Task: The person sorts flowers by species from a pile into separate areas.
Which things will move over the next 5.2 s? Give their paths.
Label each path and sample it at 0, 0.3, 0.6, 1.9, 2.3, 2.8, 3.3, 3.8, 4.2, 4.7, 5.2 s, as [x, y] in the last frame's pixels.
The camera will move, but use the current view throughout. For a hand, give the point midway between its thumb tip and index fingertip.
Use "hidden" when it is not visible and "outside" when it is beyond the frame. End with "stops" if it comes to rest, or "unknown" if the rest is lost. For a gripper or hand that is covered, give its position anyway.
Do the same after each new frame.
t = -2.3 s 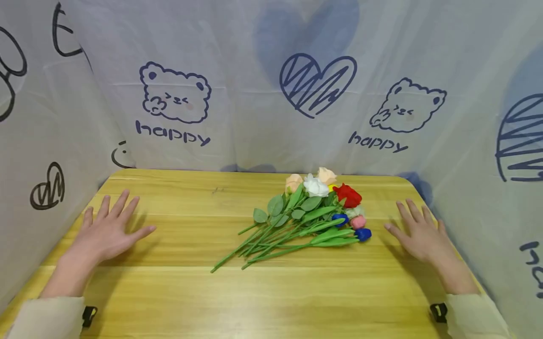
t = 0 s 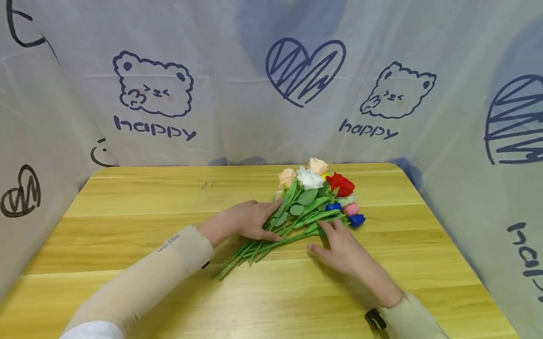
bunch of mixed artificial flowers: [299, 210] [301, 210] [304, 211] [357, 208] [375, 208] [386, 206] [384, 205] stops
blue tulip: hidden hidden hidden [342, 195] [360, 197] [370, 197] stops
pink tulip: [322, 218] [323, 217] [335, 211] [374, 196] [392, 193] [403, 196] [401, 194] [400, 202] stops
blue tulip: [305, 234] [306, 235] [314, 232] [376, 204] [394, 203] [405, 200] [407, 198] [406, 203] stops
left hand: [280, 215] [283, 219] [290, 224] [353, 227] [374, 228] [375, 225] unknown
right hand: [310, 228] [310, 227] [313, 222] [357, 212] [376, 212] [392, 212] [390, 208] [392, 209] [386, 216] [383, 222] [383, 223]

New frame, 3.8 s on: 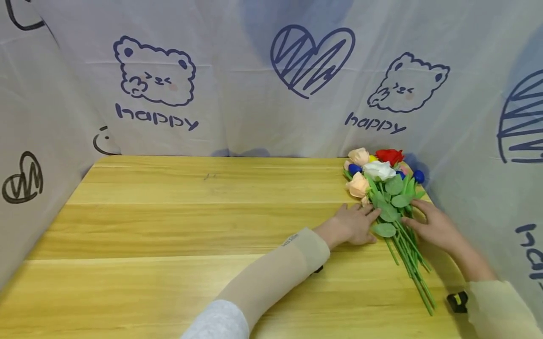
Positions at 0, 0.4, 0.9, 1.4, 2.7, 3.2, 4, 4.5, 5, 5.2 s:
blue tulip: [373, 193] [373, 193] [374, 195] [373, 196] [339, 165] [299, 169] [284, 174] [284, 173] [267, 161] [257, 160]
right hand: [396, 206] [389, 213] [387, 219] [386, 220] [340, 192] [303, 191] [287, 196] [286, 195] [302, 188] [316, 186]

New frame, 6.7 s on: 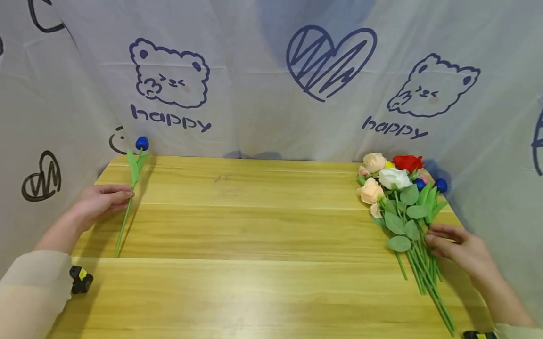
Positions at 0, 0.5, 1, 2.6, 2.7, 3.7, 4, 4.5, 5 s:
blue tulip: [133, 186] [127, 193] [120, 199] [127, 202] stops
pink tulip: [428, 218] [428, 218] [428, 218] [432, 223] [437, 219] [395, 191] [359, 186] [309, 181] [290, 185]
right hand: [419, 228] [423, 235] [427, 237] [425, 233] [427, 231] [381, 206] [351, 204] [310, 204] [293, 208]

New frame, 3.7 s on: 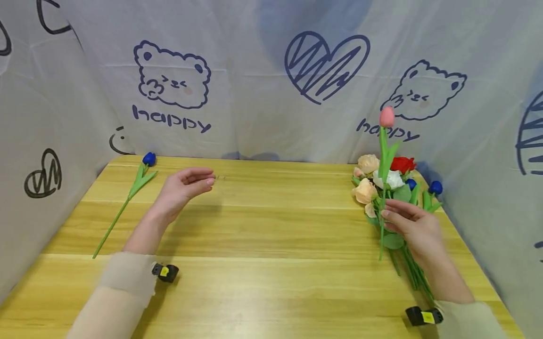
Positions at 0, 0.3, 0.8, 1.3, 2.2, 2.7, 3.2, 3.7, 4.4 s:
pink tulip: [384, 179] [353, 175] [308, 174] [289, 179] [287, 179] [269, 178] [231, 178] [181, 173] [115, 186]
left hand: [213, 177] [249, 180] [288, 191] [286, 190] [286, 191] [269, 190] [232, 189] [184, 183] [124, 189]
right hand: [375, 204] [346, 202] [307, 202] [290, 207] [289, 210] [307, 207] [352, 210] [407, 218] [422, 235]

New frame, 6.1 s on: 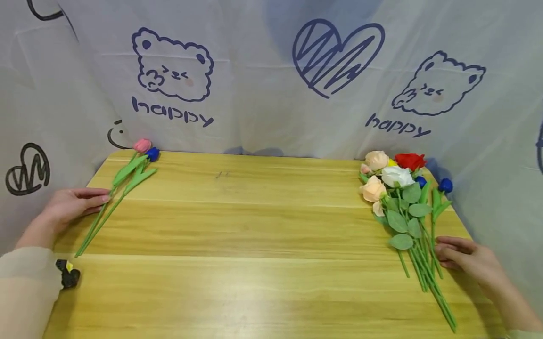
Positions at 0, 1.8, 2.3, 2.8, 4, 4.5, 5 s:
blue tulip: [434, 222] [432, 219] [436, 217] [436, 214] [394, 175] [329, 173] [304, 178]
right hand: [425, 238] [420, 231] [423, 229] [424, 225] [377, 188] [321, 185] [298, 184]

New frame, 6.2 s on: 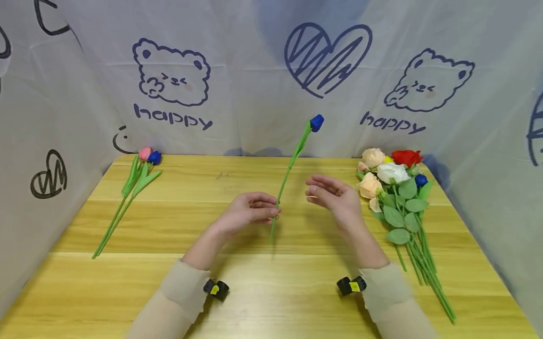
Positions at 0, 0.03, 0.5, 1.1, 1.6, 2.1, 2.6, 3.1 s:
blue tulip: [286, 176] [284, 175] [233, 172] [175, 174] [155, 183] [146, 189] [141, 196] [142, 197]
left hand: [274, 206] [273, 205] [226, 200] [172, 203] [153, 206] [141, 210] [136, 215] [138, 215]
right hand: [309, 181] [311, 181] [357, 184] [410, 206] [408, 230] stops

